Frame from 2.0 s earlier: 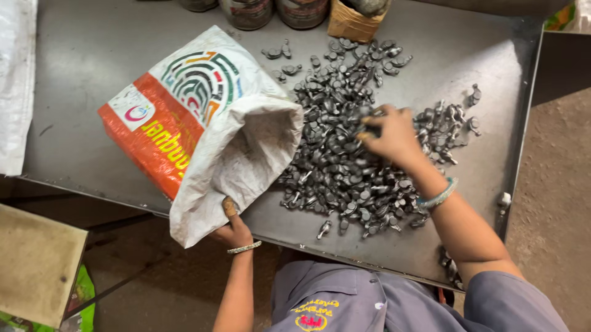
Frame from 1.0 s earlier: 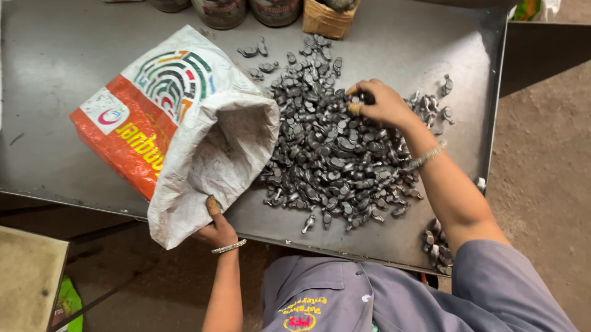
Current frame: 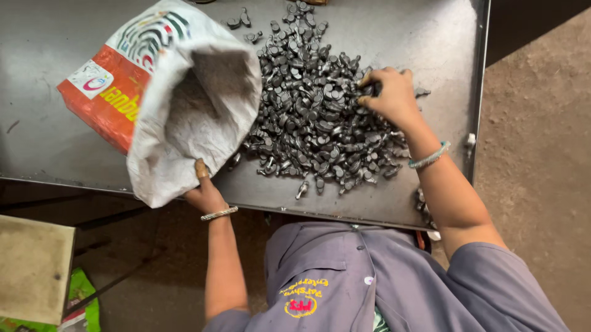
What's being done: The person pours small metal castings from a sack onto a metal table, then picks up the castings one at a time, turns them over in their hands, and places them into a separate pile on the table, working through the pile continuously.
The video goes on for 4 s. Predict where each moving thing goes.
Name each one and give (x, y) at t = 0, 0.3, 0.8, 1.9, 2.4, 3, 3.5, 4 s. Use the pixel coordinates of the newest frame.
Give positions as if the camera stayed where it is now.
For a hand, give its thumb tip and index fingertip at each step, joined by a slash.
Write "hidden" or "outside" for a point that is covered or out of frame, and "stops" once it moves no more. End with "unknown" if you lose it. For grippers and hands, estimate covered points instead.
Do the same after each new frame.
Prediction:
white and orange woven sack: (166, 97) (189, 77) (345, 69) (449, 18) (422, 11) (401, 84) stops
heap of metal castings: (319, 111) (326, 96) (326, 96) (326, 96) (326, 96) (326, 96) (316, 122) (315, 121)
left hand: (199, 157)/(192, 157) (217, 124)/(210, 120) (328, 131)/(330, 118) (404, 24)/outside unknown
right hand: (360, 98)/(363, 87) (376, 132)/(376, 114) (451, 155)/(461, 145) (406, 66)/(431, 35) (356, 56)/(379, 34) (382, 141)/(388, 118) (357, 196)/(361, 173) (360, 173)/(360, 161)

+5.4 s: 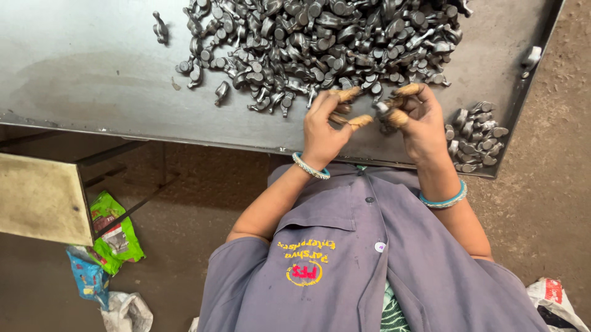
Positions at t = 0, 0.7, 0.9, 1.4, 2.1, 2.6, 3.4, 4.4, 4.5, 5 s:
left hand: (361, 121)/(355, 90) (374, 121)/(371, 101) (376, 116)/(372, 102) (370, 111)/(371, 107) (363, 111)/(364, 100) (374, 119)/(375, 112) (383, 70)/(383, 44) (359, 117)/(363, 97) (359, 118)/(363, 98) (372, 128)/(379, 112)
right hand: (390, 113)/(401, 93) (405, 112)/(408, 88) (403, 112)/(404, 90) (399, 116)/(404, 105) (389, 132)/(393, 119) (398, 125)/(405, 108) (418, 116)/(412, 104) (382, 131)/(392, 113) (385, 125)/(398, 109) (406, 125)/(410, 105)

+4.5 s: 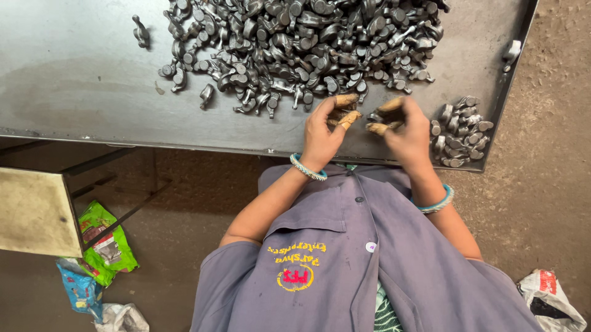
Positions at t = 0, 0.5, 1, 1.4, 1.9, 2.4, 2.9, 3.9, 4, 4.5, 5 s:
small metal casting: (377, 117) (382, 116) (402, 117) hidden hidden hidden hidden hidden hidden hidden hidden
small metal casting: hidden hidden hidden (396, 90) (389, 105) (381, 113) (371, 130) hidden hidden hidden hidden
small metal casting: hidden hidden hidden hidden hidden (362, 105) (362, 105) (376, 118) (377, 116) (423, 13) hidden
left hand: (346, 119)/(349, 98) (360, 128)/(365, 112) (361, 124)/(360, 105) (363, 131)/(360, 92) (355, 125)/(363, 99) (362, 120)/(363, 110) (344, 111)/(345, 104) (361, 116)/(365, 97) (361, 116)/(364, 99) (354, 112)/(354, 103) (353, 111)/(354, 101)
right hand: (372, 125)/(385, 108) (393, 124)/(396, 104) (398, 109)/(407, 95) (395, 101)/(405, 85) (386, 112)/(395, 100) (394, 113)/(390, 102) (379, 123)/(386, 116) (389, 117)/(389, 106) (392, 113)/(386, 107) (396, 82)/(411, 62) (380, 90)/(389, 73)

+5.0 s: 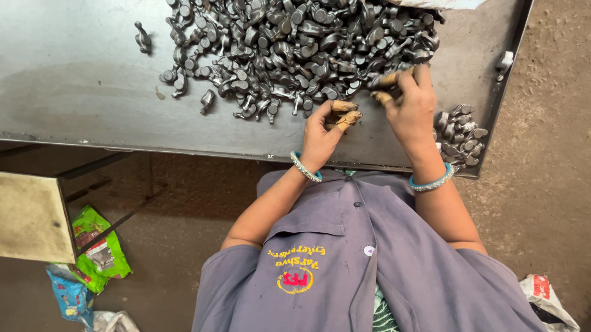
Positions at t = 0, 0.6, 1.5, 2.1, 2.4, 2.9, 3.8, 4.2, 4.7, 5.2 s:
small metal casting: (379, 83) (360, 115) (375, 123) hidden hidden hidden hidden hidden hidden hidden
small metal casting: hidden hidden hidden (376, 105) (385, 124) (383, 118) hidden hidden hidden hidden
left hand: (351, 118)/(352, 108) (343, 114)/(342, 100) (352, 121)/(356, 108) (349, 121)/(353, 106) (346, 123)/(350, 107) (347, 123)/(351, 109) (346, 123)/(350, 109) (340, 124)/(345, 104) (353, 128)/(361, 110) (351, 132)/(355, 118)
right hand: (377, 97)/(386, 82) (364, 123)/(371, 108) (383, 115)/(386, 109) (380, 117)/(389, 99) (376, 136)/(392, 110) (376, 124)/(393, 108) (382, 111)/(391, 90) (368, 135)/(377, 119) (387, 125)/(384, 114) (398, 111)/(382, 114)

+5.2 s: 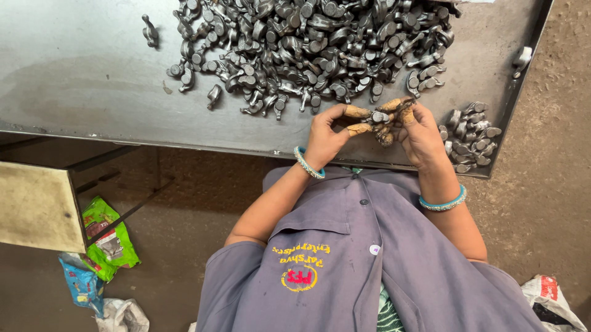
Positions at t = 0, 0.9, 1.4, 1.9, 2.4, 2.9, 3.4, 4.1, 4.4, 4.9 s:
small metal casting: (380, 117) (430, 11) hidden hidden hidden hidden hidden hidden hidden hidden
small metal casting: (376, 92) (376, 92) (381, 90) (382, 107) (395, 118) (405, 75) hidden hidden hidden hidden
small metal casting: hidden hidden hidden (352, 107) (354, 107) (360, 110) (364, 111) (368, 108) (375, 104) hidden
left hand: (359, 127)/(363, 113) (353, 123)/(343, 87) (344, 120)/(333, 81) (347, 121)/(346, 93) (350, 121)/(347, 94) (355, 123)/(353, 97) (349, 125)/(351, 98) (343, 123)/(336, 97) (341, 123)/(335, 100) (339, 121)/(340, 94)
right hand: (407, 107)/(391, 110) (393, 96)/(410, 77) (384, 103)/(403, 86) (383, 114)/(397, 100) (406, 122)/(402, 107) (400, 108)/(407, 86) (373, 123)/(385, 108) (385, 112)/(386, 93) (387, 99)/(388, 92) (368, 128)/(373, 109)

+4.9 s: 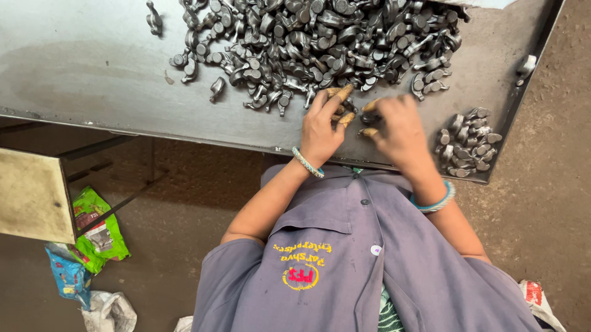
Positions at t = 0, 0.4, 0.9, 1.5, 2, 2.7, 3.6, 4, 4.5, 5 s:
small metal casting: (369, 117) (386, 108) (387, 118) (385, 121) (384, 136) hidden hidden hidden hidden hidden
small metal casting: (349, 105) (360, 111) (366, 108) (367, 109) (367, 113) hidden hidden hidden hidden hidden
small metal casting: hidden hidden hidden hidden hidden (377, 106) (386, 123) hidden hidden hidden
small metal casting: hidden hidden hidden hidden hidden hidden hidden (361, 92) (370, 100) (376, 116)
left hand: (342, 119)/(345, 92) (358, 123)/(364, 98) (363, 127)/(368, 112) (371, 132)/(369, 119) (350, 119)/(354, 107) (343, 123)/(340, 95) (356, 123)/(353, 108) (347, 110)/(342, 90) (355, 103)/(357, 80) (349, 104)/(352, 95)
right hand: (371, 128)/(378, 109) (395, 123)/(408, 103) (395, 124)/(395, 105) (393, 124)/(399, 109) (384, 126)/(387, 118) (373, 116)/(387, 97) (389, 109)/(394, 100) (369, 74)/(381, 55) (387, 104)/(388, 90) (383, 112)/(388, 105)

